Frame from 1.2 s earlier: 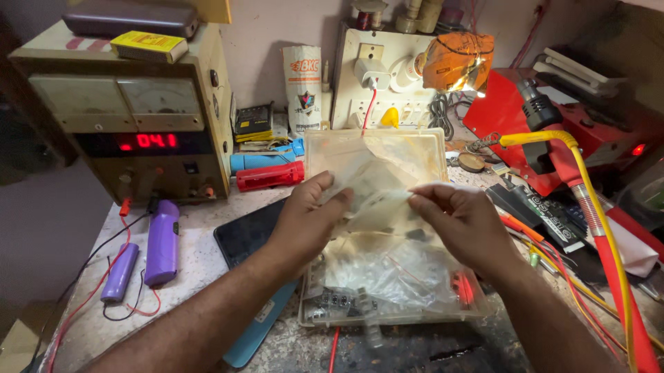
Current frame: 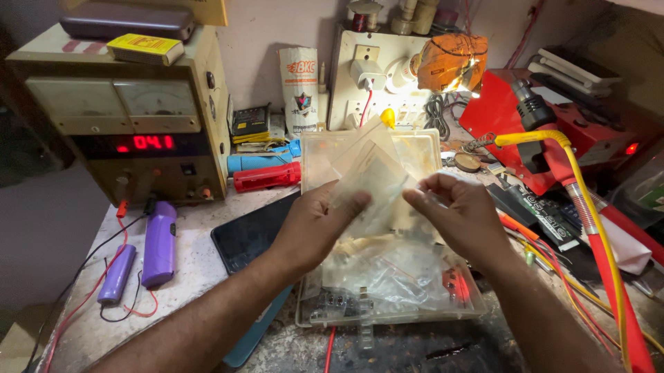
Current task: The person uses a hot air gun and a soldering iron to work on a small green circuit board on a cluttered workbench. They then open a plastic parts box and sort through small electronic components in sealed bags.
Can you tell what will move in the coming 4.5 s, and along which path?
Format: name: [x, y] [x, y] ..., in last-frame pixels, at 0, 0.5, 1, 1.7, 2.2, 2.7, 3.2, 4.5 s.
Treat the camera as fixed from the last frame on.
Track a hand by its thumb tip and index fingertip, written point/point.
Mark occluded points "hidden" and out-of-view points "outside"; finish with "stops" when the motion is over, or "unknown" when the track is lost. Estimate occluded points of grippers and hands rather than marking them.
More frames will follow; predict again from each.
bunch of clear component bags: [369, 176] [370, 179] [365, 181] [369, 184] [366, 182] [372, 189] [369, 189] [356, 173]
clear bag with yellow and blue card: hidden hidden hidden hidden [384, 267] [384, 267] [378, 260] [375, 190]
left hand: [365, 199]/[366, 204] [363, 206]/[357, 189] [368, 205]/[364, 192] [359, 203]/[353, 188] [358, 203]/[358, 189] [363, 205]/[362, 196] [359, 203]/[356, 196] [350, 193]/[343, 185]
right hand: [412, 198]/[415, 199] [409, 289]/[406, 241] [424, 199]/[419, 199] [422, 285]/[408, 266] [426, 197]/[418, 200] [426, 205]/[440, 183] [414, 254]/[410, 241] [396, 254]/[398, 246]

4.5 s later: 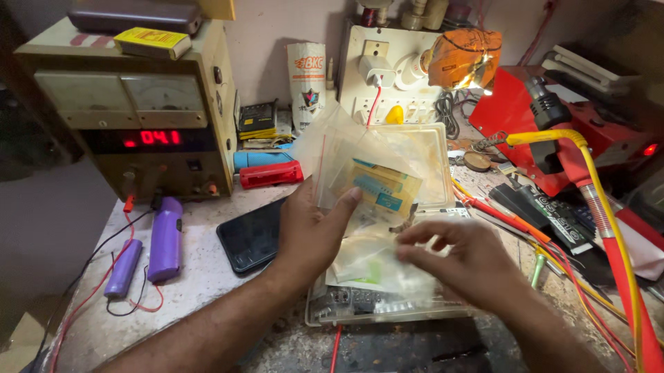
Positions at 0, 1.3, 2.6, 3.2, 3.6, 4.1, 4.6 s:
bunch of clear component bags: [363, 171] [360, 171] [359, 170] [393, 226] [402, 234] stops
clear zip bag of small black chips: hidden hidden [486, 195] [494, 200] [488, 206] [501, 203] [465, 230]
clear bag with yellow and blue card: [382, 189] [379, 186] [380, 184] [406, 238] [413, 249] [428, 269] [444, 290]
left hand: [356, 191]/[349, 182] [373, 205]/[356, 189] [355, 193]/[353, 178] [383, 220]/[379, 194] [391, 237]/[374, 219] [403, 255]/[362, 172] [456, 261]/[462, 210]
right hand: [402, 254]/[404, 245] [396, 188]/[395, 179] [519, 204]/[483, 200] [528, 218]/[483, 205] [495, 242]/[487, 209] [521, 245]/[526, 206] [480, 241]/[463, 224]

